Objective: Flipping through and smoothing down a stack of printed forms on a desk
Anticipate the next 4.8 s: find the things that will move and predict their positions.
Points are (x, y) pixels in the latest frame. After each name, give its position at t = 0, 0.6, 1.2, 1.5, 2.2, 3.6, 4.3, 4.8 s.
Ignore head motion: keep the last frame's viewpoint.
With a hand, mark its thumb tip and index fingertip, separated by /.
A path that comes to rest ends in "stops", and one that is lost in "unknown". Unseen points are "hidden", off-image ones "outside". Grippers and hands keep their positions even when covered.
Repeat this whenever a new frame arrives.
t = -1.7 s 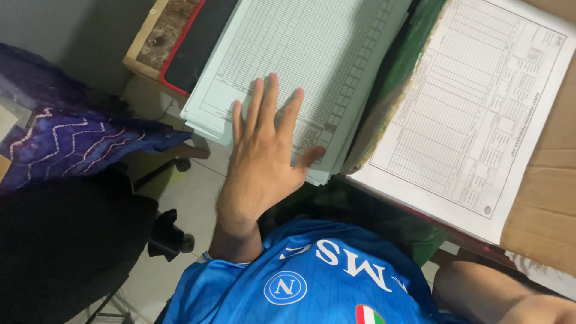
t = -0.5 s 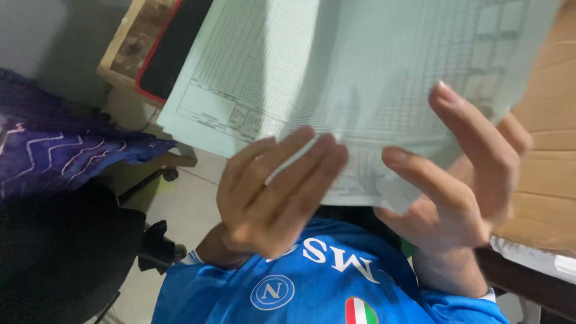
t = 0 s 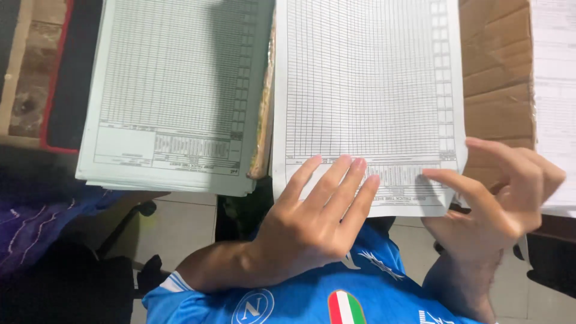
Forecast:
green time sheet: (369, 90) (362, 71) (363, 69) (362, 71) (361, 74) (364, 55) stops
left hand: (364, 190)/(373, 179) (364, 194)/(362, 144) (353, 182)/(352, 138) (352, 181)/(352, 139) (349, 178)/(348, 147) (354, 140)/(354, 80) stops
right hand: (401, 178)/(429, 168) (400, 169)/(392, 166) (399, 169)/(395, 159) (398, 178)/(392, 161) (350, 160)/(348, 121) (385, 212)/(391, 167) (521, 164)/(561, 130) (508, 182)/(541, 145)

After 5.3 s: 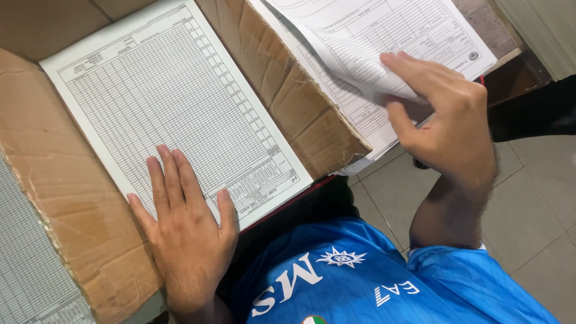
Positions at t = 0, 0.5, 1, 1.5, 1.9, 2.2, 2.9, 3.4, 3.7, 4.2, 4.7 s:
white printed form with logo: (369, 27) (366, 32) (367, 35) (375, 26) (398, 31) (432, 45) (377, 41) (378, 48) (388, 44) (358, 78) (194, 148)
left hand: (222, 192)/(176, 151) (221, 194)/(174, 153) (222, 193)/(176, 153) (222, 194)/(176, 153) (221, 196)/(174, 156) (221, 196)/(174, 156) (227, 194)/(181, 155) (370, 141)/(387, 121) (396, 122)/(386, 142) (371, 187)/(370, 185) (172, 316)/(194, 292)
right hand: (386, 105)/(386, 60) (399, 101)/(414, 78) (429, 112)/(409, 97) (450, 87)/(427, 61) (446, 70)/(446, 67) (474, 73)/(491, 82) (407, 116)/(397, 112) (405, 120)/(400, 129) (398, 132)/(408, 127) (440, 114)/(437, 115) (287, 204)/(280, 202)

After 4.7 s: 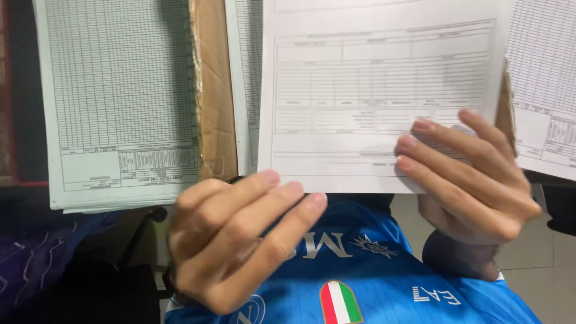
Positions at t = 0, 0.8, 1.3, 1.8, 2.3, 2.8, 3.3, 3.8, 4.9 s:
white printed form with logo: (383, 63) (311, 69) (310, 60) (310, 59) (312, 56) (302, 49) (302, 49) (302, 49) hidden
green time sheet: (121, 86) (121, 86) (121, 86) (121, 86) (121, 86) (121, 86) (121, 86) (134, 90) (289, 81)
left hand: (305, 204)/(320, 196) (323, 194)/(316, 135) (324, 177)/(316, 122) (324, 175)/(316, 120) (323, 170)/(314, 129) (319, 208)/(309, 144) (202, 192)/(147, 145) (207, 173)/(144, 118) (315, 189)/(315, 190)
right hand: (408, 167)/(399, 163) (340, 183)/(337, 154) (341, 174)/(338, 152) (341, 175)/(337, 152) (306, 144)/(302, 88) (302, 128)/(295, 80) (286, 151)/(279, 82) (286, 157)/(278, 87) (452, 217)/(499, 197)

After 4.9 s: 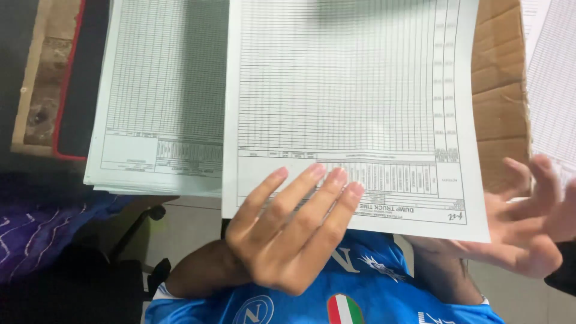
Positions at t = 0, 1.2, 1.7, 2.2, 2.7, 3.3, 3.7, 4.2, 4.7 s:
green time sheet: (351, 90) (360, 75) (360, 75) (357, 77) (356, 78) (355, 80) (356, 82) (354, 81) (361, 67)
left hand: (358, 189)/(356, 191) (372, 192)/(358, 142) (373, 188)/(356, 137) (368, 188)/(353, 136) (368, 188)/(354, 135) (366, 189)/(354, 135) (362, 183)/(352, 147) (351, 195)/(347, 145) (353, 136)/(351, 83)
right hand: (479, 234)/(526, 220) (415, 173)/(398, 168) (419, 181)/(395, 166) (420, 185)/(394, 162) (408, 181)/(389, 159) (405, 178)/(380, 159) (355, 167)/(347, 134) (341, 140)/(334, 98) (339, 150)/(345, 87)

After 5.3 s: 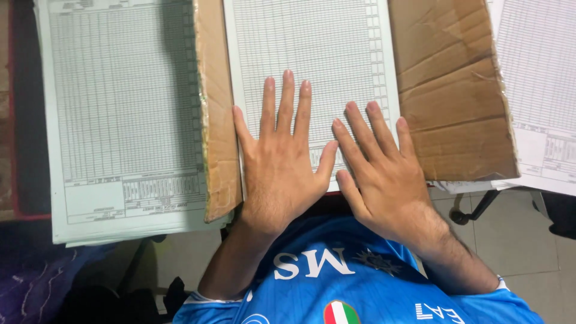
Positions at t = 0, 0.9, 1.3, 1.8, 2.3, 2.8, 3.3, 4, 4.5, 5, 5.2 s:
white time sheet: (538, 81) outside outside outside (386, 95) (311, 87) (307, 82) (308, 82) (308, 78) stops
left hand: (335, 140)/(308, 80) (351, 161)/(330, 88) (347, 161)/(325, 91) (363, 197)/(325, 138) (342, 214)/(347, 205) (309, 190)/(312, 185) (310, 191)/(313, 171) (306, 192)/(313, 168) (308, 188)/(310, 169) (308, 144)/(308, 95) (319, 138)/(309, 87)
right hand: (339, 173)/(335, 122) (516, 196)/(552, 158) outside outside (381, 210)/(363, 201) (349, 184)/(337, 180) (330, 187)/(332, 174) (323, 191)/(323, 159) (311, 149)/(303, 117) (319, 149)/(308, 98) (322, 153)/(312, 100)

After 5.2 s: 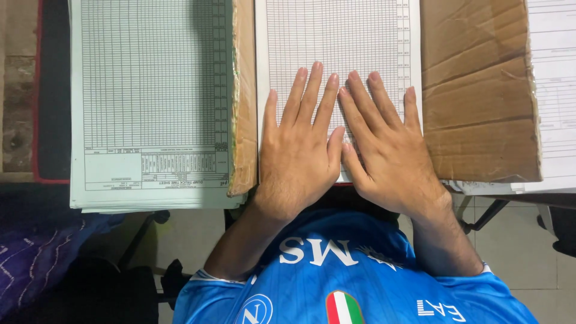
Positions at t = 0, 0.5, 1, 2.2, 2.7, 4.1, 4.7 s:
green time sheet: (152, 86) (152, 86) (152, 86) (149, 107) (80, 125) (348, 78) (345, 68)
left hand: (341, 129)/(337, 75) (365, 149)/(351, 85) (240, 280)/(258, 273) (225, 175)/(170, 120) (67, 184)/(44, 164) (341, 166)/(363, 145) (334, 169)/(348, 124)
right hand: (344, 144)/(339, 89) (354, 172)/(362, 116) (351, 173)/(358, 117) (355, 169)/(360, 125) (351, 169)/(356, 128) (412, 174)/(396, 176) (410, 167)/(397, 166)

